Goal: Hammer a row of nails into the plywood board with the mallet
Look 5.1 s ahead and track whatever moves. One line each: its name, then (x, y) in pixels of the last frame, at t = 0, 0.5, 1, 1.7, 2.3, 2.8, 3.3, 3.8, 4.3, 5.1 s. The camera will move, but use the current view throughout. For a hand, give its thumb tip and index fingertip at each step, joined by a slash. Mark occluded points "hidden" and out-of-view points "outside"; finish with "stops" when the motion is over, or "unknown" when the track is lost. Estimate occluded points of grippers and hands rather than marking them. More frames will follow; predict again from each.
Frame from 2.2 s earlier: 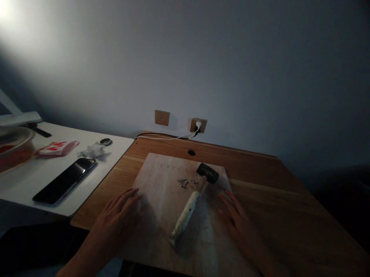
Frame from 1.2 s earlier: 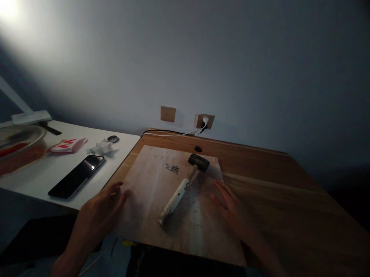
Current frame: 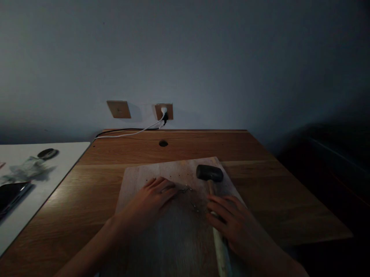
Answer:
black-headed mallet: (215, 212) (233, 221) (231, 220) (231, 221) (257, 224) (250, 205) (245, 206) (245, 207) (244, 206) (248, 215)
small metal nail: hidden hidden (194, 173) (209, 172) (211, 169) (210, 167) (210, 168) (210, 169) (210, 169) (211, 174)
left hand: (171, 199)/(179, 194) (171, 194)/(177, 193) (192, 178)/(195, 177) (203, 173)/(210, 173) (205, 174)/(214, 167) (207, 175)/(214, 163) (207, 175)/(214, 163) (206, 175)/(214, 163) (206, 175)/(213, 163) (190, 191)/(196, 193)
right hand: (226, 219)/(206, 218) (247, 232)/(228, 219) (229, 225)/(222, 210) (232, 223)/(224, 212) (249, 213)/(237, 199) (239, 200)/(235, 179) (235, 203)/(231, 180) (234, 203)/(231, 180) (233, 202)/(229, 180) (240, 212)/(236, 190)

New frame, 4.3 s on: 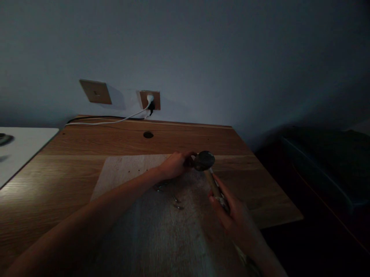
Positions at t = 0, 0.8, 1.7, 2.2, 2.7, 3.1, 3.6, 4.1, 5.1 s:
black-headed mallet: (221, 198) (224, 206) (225, 206) (217, 197) (213, 195) (211, 195) (220, 207) (219, 205) (207, 195)
left hand: (189, 169)/(197, 157) (172, 185)/(177, 186) (178, 166)/(185, 163) (177, 167)/(186, 160) (177, 168)/(187, 157) (177, 168)/(187, 157) (157, 191)/(165, 194) (167, 169)/(175, 167) (170, 170)/(177, 160)
right hand: (211, 195)/(210, 174) (217, 204)/(216, 183) (218, 204)/(216, 184) (210, 194)/(206, 174) (205, 193)/(201, 172) (204, 194)/(200, 174) (214, 210)/(209, 188) (211, 207)/(206, 187) (198, 192)/(193, 173)

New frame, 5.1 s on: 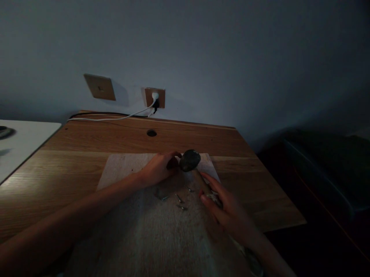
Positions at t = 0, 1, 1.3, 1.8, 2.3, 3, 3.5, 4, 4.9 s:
black-headed mallet: (212, 196) (225, 207) (227, 213) (224, 210) (206, 196) (207, 205) (209, 211) stops
small metal nail: hidden hidden hidden hidden hidden hidden (152, 172) (158, 164) (159, 165)
left hand: (174, 169)/(181, 160) (182, 185)/(184, 184) (190, 189)/(191, 192) (165, 166)/(170, 166) (165, 167)/(172, 161) (155, 183)/(161, 181) (156, 174)/(164, 173) (154, 164)/(159, 167) (157, 168)/(159, 165)
right hand: (203, 193)/(198, 173) (218, 211)/(213, 188) (222, 217)/(215, 193) (218, 213)/(212, 191) (198, 195)/(192, 174) (201, 209)/(195, 187) (204, 214)/(198, 191) stops

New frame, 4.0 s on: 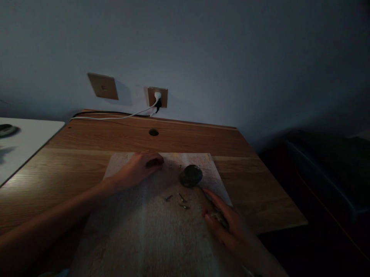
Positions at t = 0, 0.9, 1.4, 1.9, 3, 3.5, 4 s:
black-headed mallet: (213, 210) (212, 210) (202, 195) (193, 193) (200, 207) (197, 208) (197, 208)
small metal nail: hidden hidden hidden hidden (148, 177) (152, 164) (157, 160)
right hand: (206, 212)/(200, 190) (206, 212)/(199, 191) (193, 196)/(188, 175) (183, 194)/(179, 173) (193, 212)/(188, 189) (190, 214)/(186, 190) (190, 214)/(185, 189)

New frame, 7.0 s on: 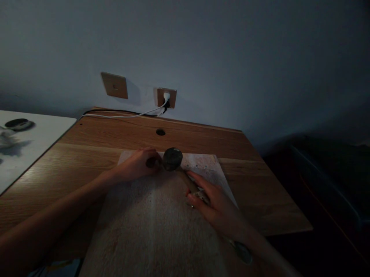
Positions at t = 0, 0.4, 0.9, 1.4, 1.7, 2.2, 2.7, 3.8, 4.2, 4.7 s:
black-headed mallet: (197, 192) (224, 203) (219, 202) (209, 204) (208, 203) (208, 205) (208, 207) (207, 206) (196, 192) (186, 189)
small metal nail: hidden hidden (156, 162) (148, 157) (147, 152) (142, 158) (144, 160) (155, 164) (154, 162) (152, 162)
left hand: (159, 167)/(159, 163) (188, 197)/(184, 200) (157, 166)/(157, 166) (148, 162)/(145, 165) (148, 156)/(146, 161) (150, 161)/(151, 161) (137, 170)/(147, 162) (153, 166)/(155, 168) (153, 168)/(155, 160) (150, 167)/(154, 165)
right hand: (189, 195)/(184, 173) (217, 202)/(210, 183) (212, 202)/(205, 182) (202, 205)/(196, 185) (200, 206)/(195, 186) (200, 207)/(195, 186) (201, 209)/(196, 188) (199, 209)/(194, 187) (185, 193)/(180, 172) (176, 190)/(171, 169)

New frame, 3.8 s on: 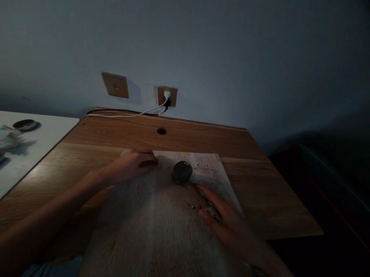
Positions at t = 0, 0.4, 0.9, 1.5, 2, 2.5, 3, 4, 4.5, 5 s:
black-headed mallet: (207, 206) (196, 192) (185, 189) (190, 191) (218, 194) (209, 196) (196, 196) (175, 188) (173, 188) (179, 193)
small metal nail: (191, 205) (191, 205) hidden hidden hidden (138, 162) (141, 163) stops
left hand: (153, 165)/(155, 167) (153, 167)/(155, 160) (150, 167)/(154, 164) (150, 167)/(151, 161) (197, 218)/(191, 212) (142, 165)/(143, 165) stops
right hand: (198, 210)/(194, 187) (184, 193)/(179, 172) (175, 190)/(170, 169) (180, 193)/(175, 171) (208, 191)/(205, 172) (200, 194)/(195, 175) (186, 196)/(181, 176) (165, 190)/(160, 170) (164, 191)/(161, 169) (170, 196)/(168, 172)

